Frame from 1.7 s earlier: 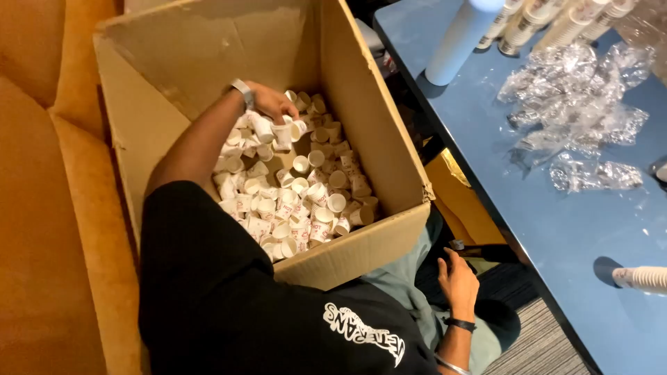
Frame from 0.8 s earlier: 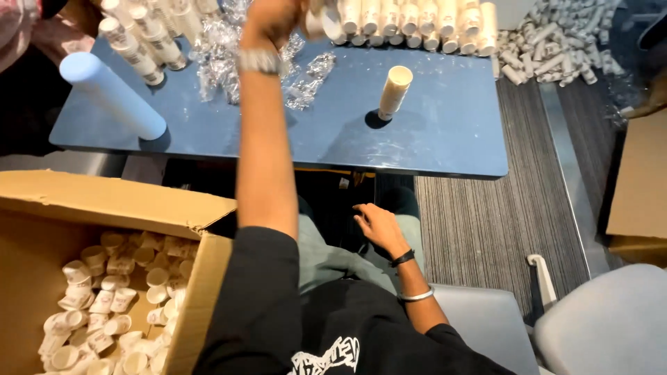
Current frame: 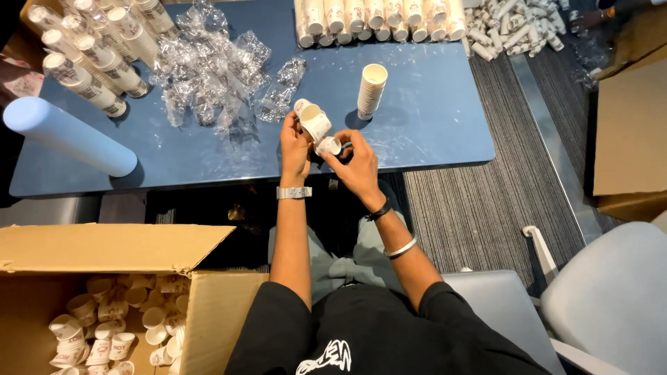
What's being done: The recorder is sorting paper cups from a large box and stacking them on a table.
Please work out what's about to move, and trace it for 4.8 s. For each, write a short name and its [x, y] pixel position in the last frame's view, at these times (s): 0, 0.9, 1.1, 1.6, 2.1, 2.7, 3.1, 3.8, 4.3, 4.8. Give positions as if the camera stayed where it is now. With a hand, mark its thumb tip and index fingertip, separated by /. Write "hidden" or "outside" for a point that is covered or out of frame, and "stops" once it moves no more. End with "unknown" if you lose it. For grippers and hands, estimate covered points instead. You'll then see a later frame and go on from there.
handful of paper cups: [313, 122] [312, 120] [311, 121] [310, 120] [312, 119] [311, 120] [311, 121] [331, 123] [341, 132] [331, 130]
white paper cup: [329, 147] [404, 85] [411, 70] [411, 77] [403, 117] [405, 60] [380, 78] [381, 75] [381, 75] hidden
white paper cup: hidden hidden hidden hidden hidden hidden hidden hidden [343, 129] [378, 72]
white paper cup: hidden hidden hidden hidden hidden hidden hidden [331, 112] [351, 92] [351, 92]
left hand: [316, 124]/[305, 109] [313, 124]/[304, 108] [312, 123]/[305, 108] [313, 124]/[305, 109] [312, 122]/[306, 107] [313, 123]/[306, 108] [314, 124]/[308, 108] [333, 129]/[325, 112] [347, 139]/[339, 116] [343, 136]/[337, 118]
right hand: [326, 155]/[340, 137] [412, 97]/[417, 71] [422, 83]/[422, 68] [426, 86]/[422, 71] [399, 124]/[411, 99] [409, 70]/[409, 65] [374, 86]/[384, 83] [337, 152]/[334, 128] [352, 140]/[348, 134] [388, 86]/[385, 76]

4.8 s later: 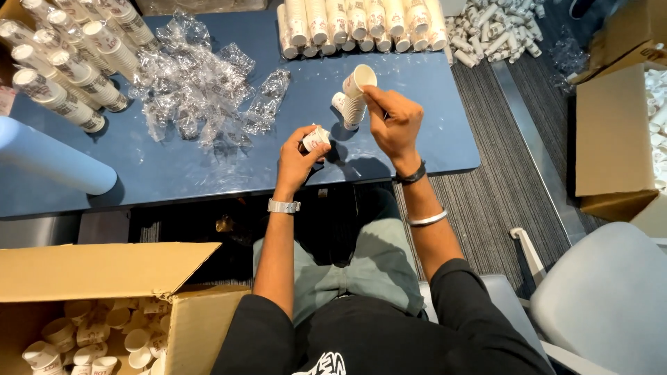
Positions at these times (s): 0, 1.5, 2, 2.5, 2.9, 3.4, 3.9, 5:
tall stack of paper cups: [353, 108] [349, 102] [349, 100] [352, 111] [366, 131] [378, 143] [379, 160] [388, 182]
clear plastic sleeve: [267, 101] [267, 101] [267, 101] [267, 101] [267, 101] [267, 101] [267, 101] [307, 112]
white paper cup: hidden [297, 119] [301, 125] [303, 125] [338, 117] stops
left hand: [328, 144]/[321, 128] [322, 146]/[307, 115] [305, 136]/[292, 120] [303, 135]/[294, 126] [345, 147]/[339, 127] [356, 146]/[350, 129] [339, 145]/[326, 127] [318, 126]/[314, 125]
right hand: [369, 95]/[366, 85] [358, 90]/[352, 81] [384, 71]/[358, 69] [360, 97]/[348, 99] [389, 120]/[371, 120] [401, 141]/[376, 127] [400, 163]/[372, 140] [428, 200]/[384, 164]

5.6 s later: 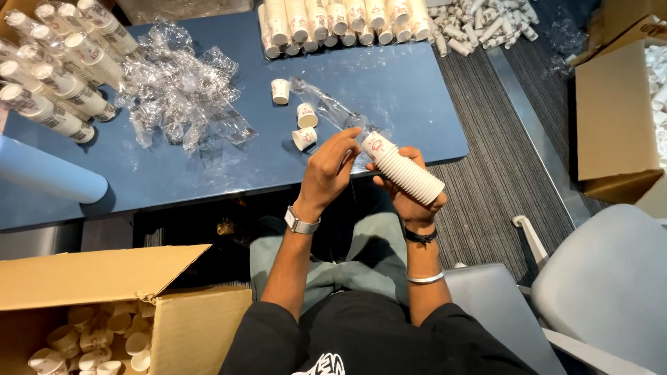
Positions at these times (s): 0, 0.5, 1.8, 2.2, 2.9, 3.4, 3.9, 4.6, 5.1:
tall stack of paper cups: [402, 168] [399, 168] [380, 159] [377, 159] [375, 161] [372, 156] [378, 145] [372, 162] [375, 152]
clear plastic sleeve: [331, 108] [349, 104] [362, 122] [375, 156] [377, 168] [373, 170] [380, 145] [372, 162] [375, 152]
left hand: [352, 153]/[353, 146] [367, 165]/[369, 156] [382, 167]/[383, 154] [399, 194]/[397, 181] [385, 175]/[380, 159] [360, 143]/[374, 145] [380, 163]/[369, 124] [374, 149]/[371, 129] [366, 146]/[358, 128]
right hand: [442, 195]/[402, 151] [432, 202]/[400, 137] [379, 179]/[392, 155] [384, 182]/[394, 159] [381, 185]/[395, 169] [386, 185]/[380, 158] [394, 136]/[394, 131] [361, 147]/[375, 136] [364, 170]/[383, 134]

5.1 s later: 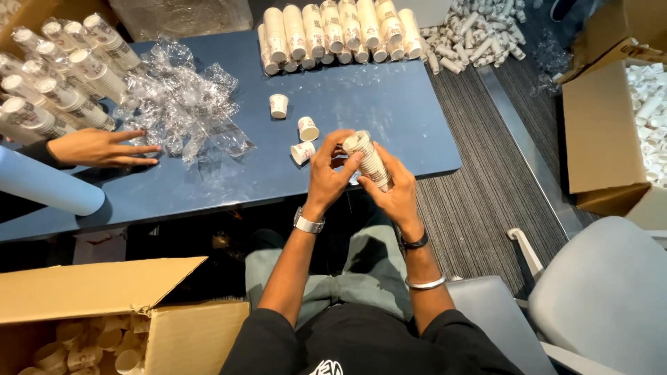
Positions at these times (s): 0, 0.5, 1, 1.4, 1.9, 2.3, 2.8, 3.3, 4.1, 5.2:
tall stack of paper cups: [368, 160] [428, 65] outside [411, 6] [406, 9] [406, 9] [406, 9] hidden hidden hidden
clear plastic sleeve: [368, 160] [428, 65] outside [411, 6] [406, 9] [406, 9] [406, 9] hidden hidden hidden
left hand: [359, 155]/[351, 137] [361, 155]/[355, 153] [361, 153]/[355, 155] [361, 153]/[354, 154] [362, 154]/[355, 154] [363, 152]/[355, 153] [372, 144]/[366, 143] [342, 104]/[322, 57] [178, 350]/[172, 354] [266, 45]/[259, 48]
right hand: [358, 179]/[375, 143] [424, 71]/[436, 61] outside outside/[422, 4] outside/[428, 1] [446, 5]/[442, 6] [401, 83]/[402, 80] [341, 133]/[343, 126] [340, 144]/[341, 135] [348, 149]/[351, 139]

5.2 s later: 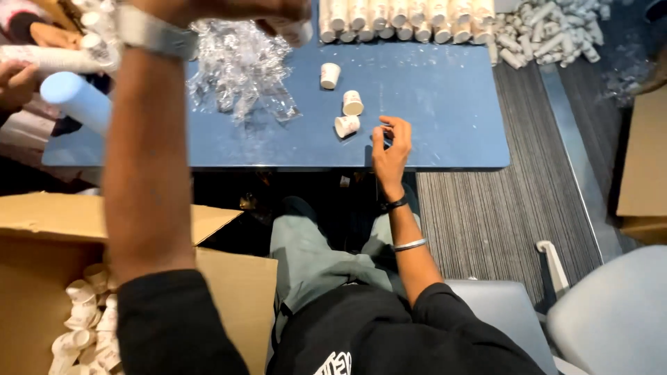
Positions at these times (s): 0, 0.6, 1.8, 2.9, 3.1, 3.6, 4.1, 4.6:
white paper cup: [347, 126] [347, 126] [347, 126] [355, 130] [385, 120] [378, 112] stops
handful of paper cups: [295, 29] [304, 98] [309, 112] [307, 112] [308, 112] [323, 120] [332, 124] [323, 116]
white paper cup: hidden hidden hidden hidden hidden [345, 130] [354, 138] [400, 105]
left hand: [316, 6]/[309, 8] [314, 91]/[310, 90] [319, 106]/[314, 105] [317, 106]/[312, 105] [317, 107]/[312, 106] [332, 117]/[331, 115] [339, 123]/[339, 121] [331, 114]/[331, 113]
right hand: [378, 128]/[382, 118] [370, 121]/[376, 124] [451, 149]/[433, 131] [353, 142]/[357, 121] [382, 133]/[393, 120] [362, 144]/[372, 125] [348, 146]/[356, 125] [390, 116]/[407, 98]

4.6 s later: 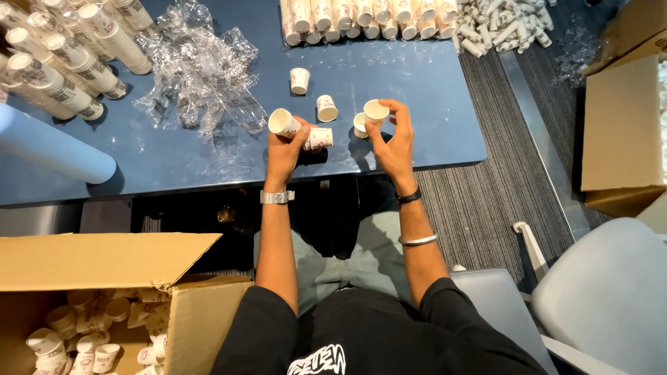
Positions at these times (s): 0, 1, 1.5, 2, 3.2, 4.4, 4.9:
handful of paper cups: [299, 130] [296, 131] [296, 133] [310, 137] [302, 133] [284, 127] [296, 129]
white paper cup: [376, 111] [357, 128] [361, 121] [365, 121] hidden hidden hidden
white paper cup: hidden hidden hidden [327, 150] [353, 115] [353, 115] hidden
white paper cup: hidden hidden hidden hidden [321, 142] [357, 100] [351, 116]
left hand: [307, 127]/[307, 125] [307, 129]/[307, 126] [307, 130]/[306, 127] [319, 135]/[318, 130] [311, 130]/[309, 125] [307, 128]/[306, 124] [319, 135]/[315, 132]
right hand: [368, 123]/[382, 103] [346, 139]/[353, 115] [356, 134]/[363, 115] [323, 160]/[324, 135] [328, 152]/[334, 124] [359, 115]/[361, 109] [343, 132]/[354, 117]

